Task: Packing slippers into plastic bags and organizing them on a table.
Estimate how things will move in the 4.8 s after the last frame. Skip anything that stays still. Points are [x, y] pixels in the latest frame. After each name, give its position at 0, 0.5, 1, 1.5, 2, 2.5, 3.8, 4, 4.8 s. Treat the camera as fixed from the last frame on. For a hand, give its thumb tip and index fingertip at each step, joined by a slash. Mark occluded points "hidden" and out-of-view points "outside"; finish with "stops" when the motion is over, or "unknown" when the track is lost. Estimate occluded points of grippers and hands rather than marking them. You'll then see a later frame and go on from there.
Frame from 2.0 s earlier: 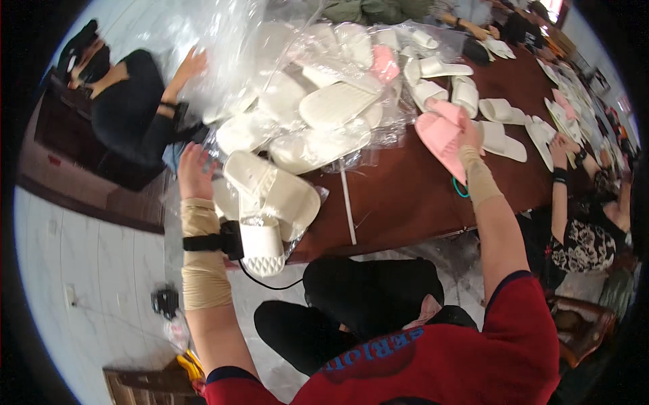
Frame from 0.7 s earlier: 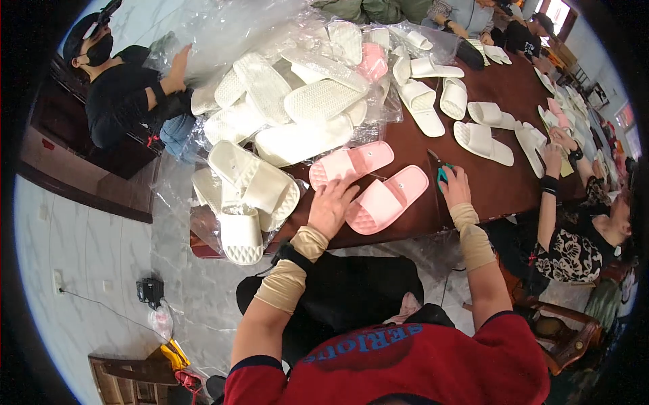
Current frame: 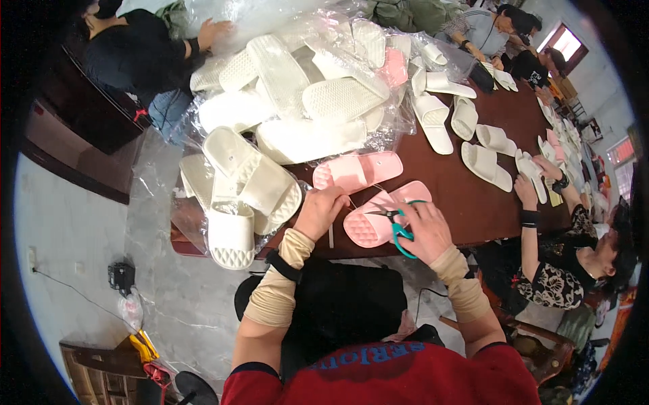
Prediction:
pair of pink slippers: [372, 192] [372, 192] [372, 192] [372, 192] [372, 192] [372, 192] [376, 173] [357, 182] [475, 172]
teal-handled scissors: [398, 223] [416, 206] [436, 194] [437, 197] [437, 200] stops
cardboard waste box: hidden hidden [174, 209] [174, 209] [203, 203] [204, 252] [211, 296] stops
left hand: [345, 198]/[343, 199] [317, 187]/[323, 187] [97, 266]/[96, 250] [140, 209]/[141, 204] [224, 239]/[223, 233] [242, 289]/[242, 284] [327, 185]/[312, 164] [317, 187]/[307, 167] [301, 179]/[305, 174]
right hand: [405, 233]/[404, 205] [416, 210]/[420, 186] [437, 198]/[440, 183] [444, 208]/[448, 192] [461, 208]/[463, 194] [445, 214]/[448, 195] [400, 181]/[395, 179] [365, 196]/[361, 195] [336, 128]/[326, 91]

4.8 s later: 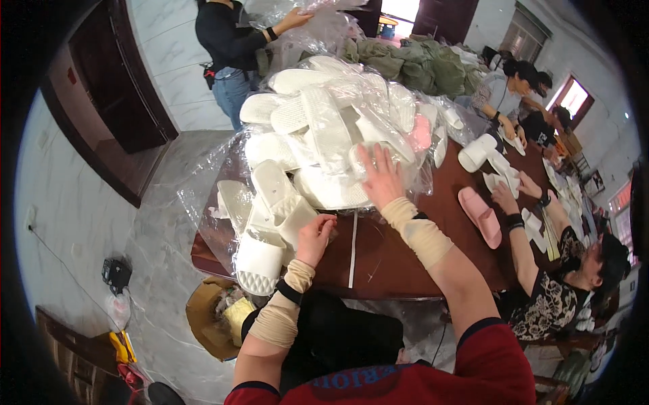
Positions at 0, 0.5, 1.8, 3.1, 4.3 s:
pair of white slippers: [377, 152] [428, 210] [392, 257] [368, 251] [428, 237]
clear plastic bag: [383, 157] [432, 203] [384, 245] [373, 249] [367, 247]
left hand: [330, 222]/[333, 218] [321, 216]/[324, 208] [329, 235]/[335, 218] [335, 253]/[334, 235] [332, 262]/[329, 241]
right hand: [365, 181]/[363, 148] [452, 154]/[433, 143] [435, 253]/[434, 254] [387, 257]/[384, 238] [437, 231]/[436, 228]

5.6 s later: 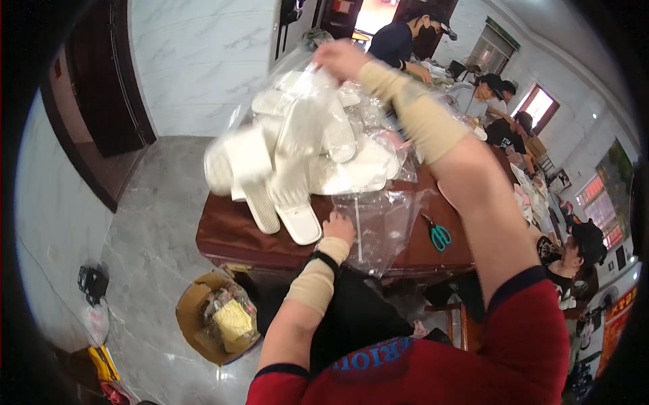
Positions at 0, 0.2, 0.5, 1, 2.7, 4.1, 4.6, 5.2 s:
clear plastic bag: [378, 225] [391, 240] stops
pair of white slippers: [269, 152] [302, 106] [350, 191] [361, 222] [353, 232] [382, 242] [406, 245] [394, 238]
clear plastic bag: [279, 127] [317, 89] [377, 187] [385, 225] [372, 233] [385, 239] [391, 241] [390, 239]
left hand: [352, 234]/[344, 219] [347, 223]/[338, 213] [339, 220]/[338, 207] [329, 216]/[333, 206] [324, 219]/[325, 210] [331, 238]/[335, 222] [336, 237]/[340, 223] [335, 217]/[335, 197]
right hand: [309, 62]/[308, 67] [372, 21]/[370, 29] [436, 130]/[431, 132] [424, 237]/[416, 235] [388, 236]/[381, 229] [406, 237]/[399, 227] [427, 243]/[420, 234] [421, 231]/[413, 219]

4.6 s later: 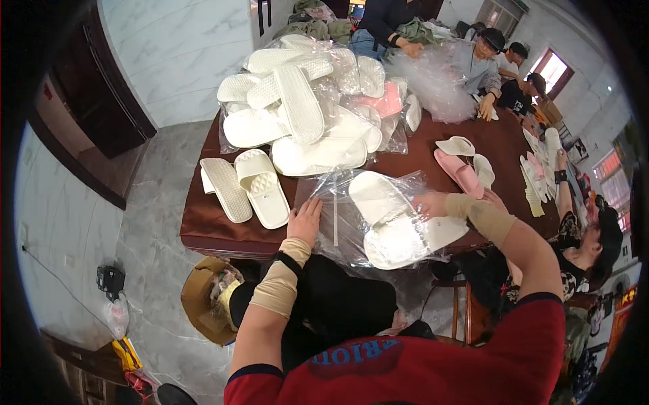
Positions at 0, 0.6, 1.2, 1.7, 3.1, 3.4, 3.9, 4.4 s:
pair of white slippers: [398, 223] [385, 215] [464, 163] [458, 143] stops
clear plastic bag: [370, 223] [364, 222] [363, 211] [358, 223] stops
pair of white slippers: [293, 98] [293, 98] [293, 98] [293, 98] [342, 210] [342, 211] [341, 209] [337, 215]
clear plastic bag: [298, 98] [298, 98] [298, 98] [298, 98] [353, 206] [352, 206] [356, 204] [355, 209]
left hand: [315, 218]/[318, 203] [311, 197]/[308, 176] [316, 210]/[318, 192] [319, 211]/[319, 192] unknown
right hand: [416, 224]/[409, 213] [408, 210]/[400, 196] [479, 168]/[474, 156] [296, 147]/[274, 125] [407, 191]/[408, 192] [389, 186]/[392, 178] [412, 182]/[409, 182] [368, 221]/[364, 207]

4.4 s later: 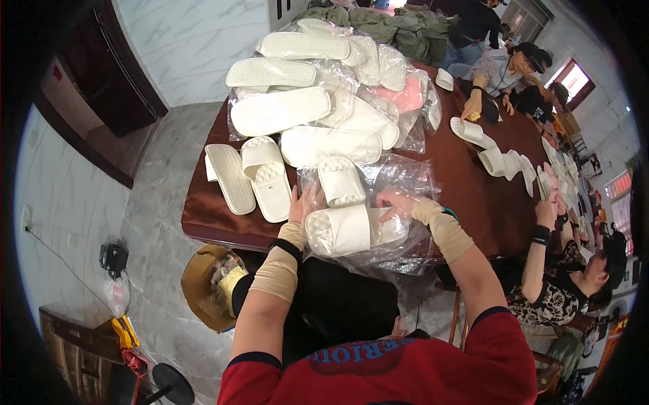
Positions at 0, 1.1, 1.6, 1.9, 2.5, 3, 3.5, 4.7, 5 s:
pair of white slippers: [348, 211] [360, 212] [428, 200] [484, 170] [484, 163] stops
clear plastic bag: [367, 208] [375, 209] [367, 211] [370, 215] [378, 222] stops
pair of white slippers: [248, 178] [248, 178] [248, 178] [248, 178] [248, 166] [404, 181] [443, 199] [473, 202] [473, 202]
pair of white slippers: [280, 111] [280, 111] [280, 111] [280, 111] [280, 111] [280, 111] [280, 111] [335, 157] [369, 199]
clear plastic bag: [280, 113] [280, 113] [280, 113] [280, 113] [280, 113] [280, 113] [280, 113] [338, 161] [373, 200]
left hand: [325, 206]/[324, 185] [313, 184]/[315, 172] [322, 209]/[316, 187] [324, 207]/[316, 184] [234, 175]/[233, 170] [349, 200]/[344, 161] [328, 228]/[329, 204] [330, 220]/[326, 198] [330, 219]/[327, 198]
right hand: [380, 220]/[377, 204] [382, 219]/[370, 205] [442, 209]/[437, 192] [488, 175]/[491, 162] [358, 240]/[355, 211] [356, 240]/[353, 211] [385, 209]/[392, 178] [397, 87]/[380, 95] [424, 164]/[410, 172]

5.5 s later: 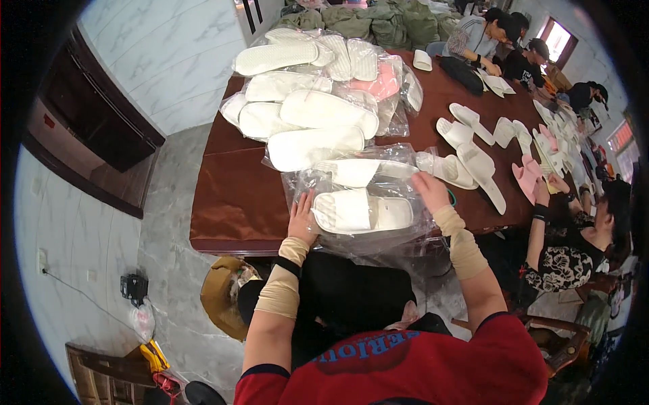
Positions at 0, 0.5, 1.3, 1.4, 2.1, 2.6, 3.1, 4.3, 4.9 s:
teal-handled scissors: [438, 198] [438, 198] [438, 198] [438, 198] [438, 198] [438, 198] [438, 198] [436, 196] [450, 206]
pair of white slippers: [362, 197] [361, 196] [353, 199] [348, 196] [424, 178] [370, 187] [461, 151] [357, 192] [357, 192]
clear plastic bag: [365, 199] [363, 196] [355, 200] [346, 201] [388, 188] [352, 204] hidden [375, 199] [375, 199]
left hand: [320, 218]/[318, 200] [320, 218]/[318, 200] [294, 199]/[291, 188] [277, 198]/[275, 188] [311, 210]/[307, 192] [310, 210]/[303, 189] unknown
right hand: [417, 175]/[415, 180] [393, 198]/[383, 188] [367, 191]/[359, 192] [365, 188]/[358, 189] [422, 177]/[421, 167] [375, 184]/[375, 176] [463, 153]/[464, 145] [435, 203]/[438, 189] [445, 215]/[448, 198]

